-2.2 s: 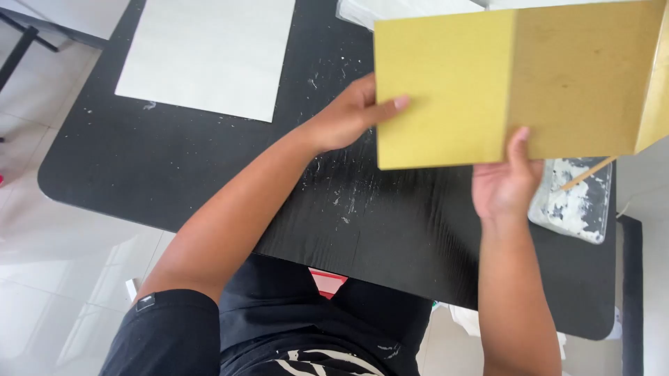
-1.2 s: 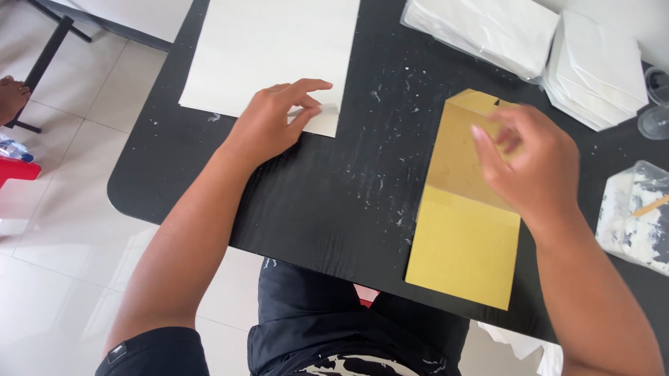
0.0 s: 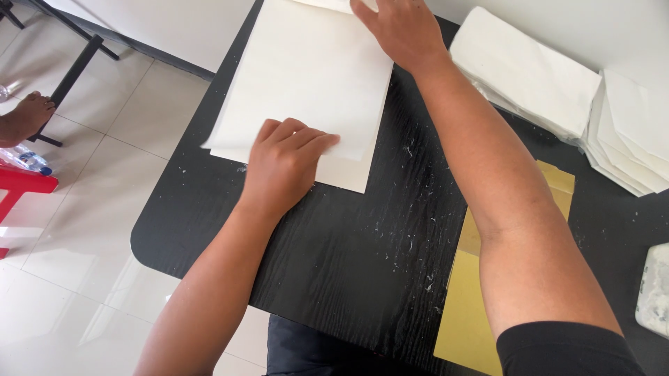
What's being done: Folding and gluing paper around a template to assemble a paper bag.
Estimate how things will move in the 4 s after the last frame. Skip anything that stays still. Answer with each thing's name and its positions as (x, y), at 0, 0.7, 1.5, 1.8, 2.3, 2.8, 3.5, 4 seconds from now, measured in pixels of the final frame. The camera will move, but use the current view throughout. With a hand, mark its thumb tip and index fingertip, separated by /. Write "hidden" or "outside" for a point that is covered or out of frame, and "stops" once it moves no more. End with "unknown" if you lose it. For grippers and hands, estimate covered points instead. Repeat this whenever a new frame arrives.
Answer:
yellow cardboard template: (470, 259) (470, 259) (470, 259) (470, 259) (470, 259) (470, 259) (488, 239) (479, 294)
white paper sheet: (308, 75) (350, 153) outside outside (609, 200) (653, 206) outside outside
left hand: (299, 140)/(334, 139) (353, 204)/(363, 205) (590, 217)/(484, 283) (573, 117)/(515, 159) (494, 146)/(479, 126) (502, 150)/(494, 124) (492, 150)/(500, 164) (543, 207)/(560, 209)
right hand: (392, 17)/outside (414, 144)/(377, 118) outside outside outside outside outside outside

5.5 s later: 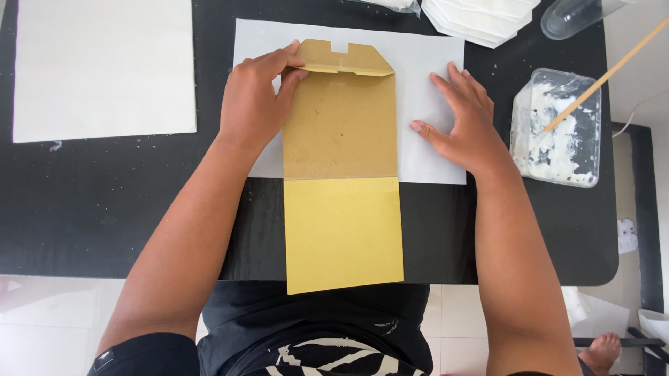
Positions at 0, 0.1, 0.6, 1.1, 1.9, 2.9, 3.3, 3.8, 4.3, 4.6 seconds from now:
left hand: (299, 70)/(301, 48) (300, 71)/(303, 57) (298, 63)/(309, 71) (305, 69)/(308, 68) (308, 69)/(307, 67) (307, 68)/(304, 68) (333, 89)/(332, 68) (378, 140)/(372, 87) stops

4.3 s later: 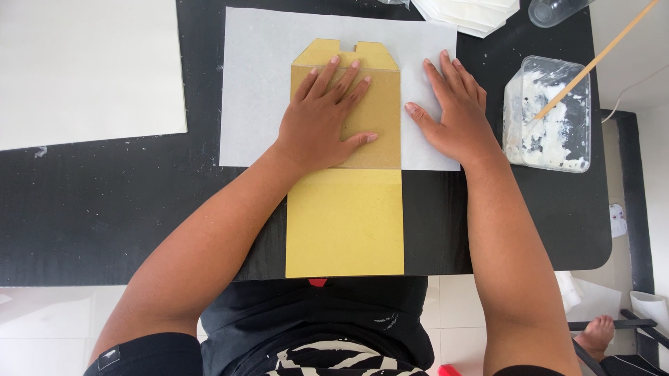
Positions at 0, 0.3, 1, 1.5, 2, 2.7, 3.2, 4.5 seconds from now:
white paper sheet: (340, 91) (340, 91) (342, 90) (321, 92) (325, 90) (338, 90) (344, 88) (345, 88)
left hand: (376, 136)/(369, 78) (375, 137)/(369, 78) (375, 139)/(359, 71) (374, 140)/(356, 74) (314, 92)/(335, 60) (347, 111)/(343, 91) (381, 146)/(399, 120) (410, 114)/(406, 82)
right hand: (411, 104)/(425, 61) (410, 104)/(425, 61) (441, 88)/(477, 61) (384, 88)/(371, 46) (350, 104)/(346, 83) (368, 198)/(386, 155) (369, 198)/(389, 160) (373, 197)/(392, 160)

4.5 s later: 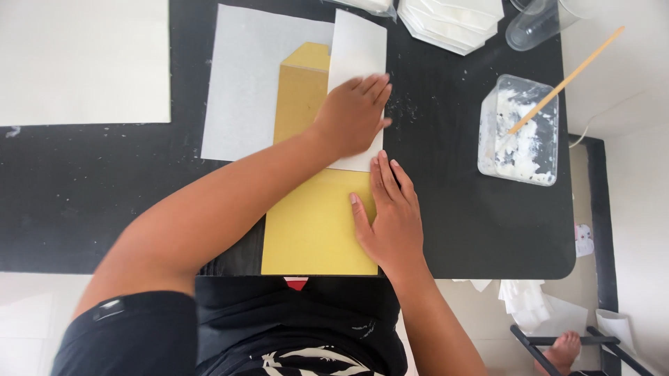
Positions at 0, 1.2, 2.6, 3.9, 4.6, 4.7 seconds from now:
left hand: (392, 120)/(390, 90) (329, 164)/(329, 150) (266, 98)/(237, 60) (267, 73)/(252, 59) (242, 55)/(209, 26) (254, 62)/(213, 42)
right hand: (352, 198)/(373, 162) (357, 125)/(368, 121) (329, 79)/(342, 41) stops

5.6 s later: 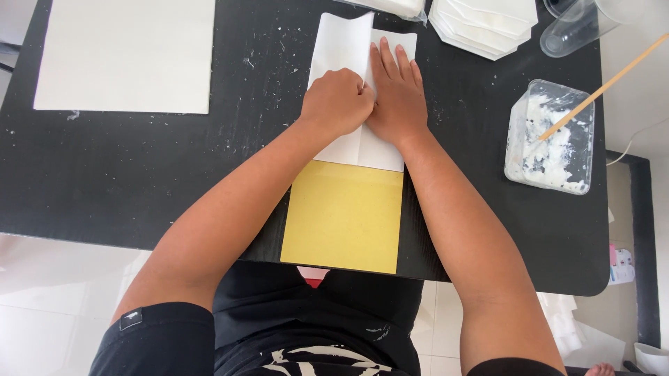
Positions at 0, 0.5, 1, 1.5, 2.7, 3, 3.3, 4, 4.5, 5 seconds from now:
yellow cardboard template: (350, 170) (350, 170) (350, 170) (350, 170) (350, 170) (350, 170) (361, 182) (402, 206) stops
white paper sheet: (361, 96) (359, 96) (361, 92) (355, 92) (355, 92) (355, 92) (368, 104) (411, 129) stops
left hand: (357, 95)/(346, 103) (353, 135)/(365, 104) (361, 139)/(371, 97) (360, 139)/(360, 94) (357, 137)/(359, 105) (359, 142)/(363, 104) (377, 153)/(381, 116) (420, 158)/(423, 119) (427, 86)/(434, 56) (383, 128)/(378, 86)
right hand: (365, 92)/(372, 47) (370, 74)/(378, 41) (367, 72)/(389, 39) (302, 74)/(307, 51) (294, 29)/(313, 13) (325, 137)/(344, 89) (358, 216)/(383, 168) (407, 232)/(403, 196) (409, 229)/(406, 195) (409, 229)/(408, 195)

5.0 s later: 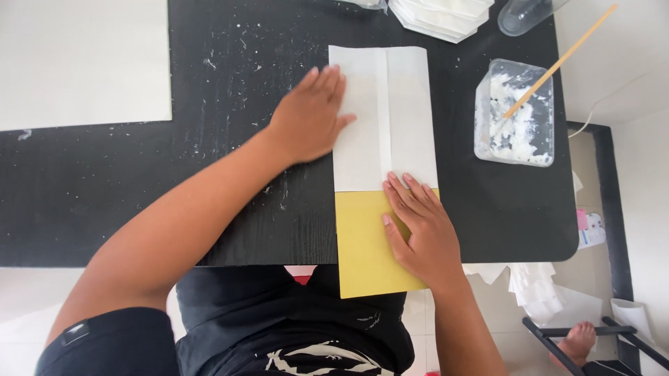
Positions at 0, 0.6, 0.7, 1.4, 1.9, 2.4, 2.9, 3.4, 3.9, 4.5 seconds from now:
yellow cardboard template: (380, 194) (380, 194) (382, 191) (384, 181) stops
white paper sheet: (384, 118) (384, 118) (387, 114) (388, 112) (388, 112) (382, 108) (371, 103) stops
wooden glue stick: (560, 61) (560, 61) (560, 61) (560, 61) (560, 61) (560, 61) (560, 61) (549, 65) (619, 67) (643, 83)
left hand: (354, 119)/(345, 78) (361, 198)/(343, 147) (359, 195)/(343, 148) (358, 139)/(347, 97) (352, 227)/(352, 179) (353, 228)/(362, 217) (399, 211)/(398, 167) stops
right hand: (387, 216)/(384, 183) (384, 217)/(383, 182) (383, 215)/(384, 180) (384, 213)/(383, 180) (382, 214)/(396, 168) (392, 112)/(399, 79) (394, 112)/(388, 85) (578, 32)/(610, 36) (645, 46)/(645, 48) (622, 87)/(620, 85)

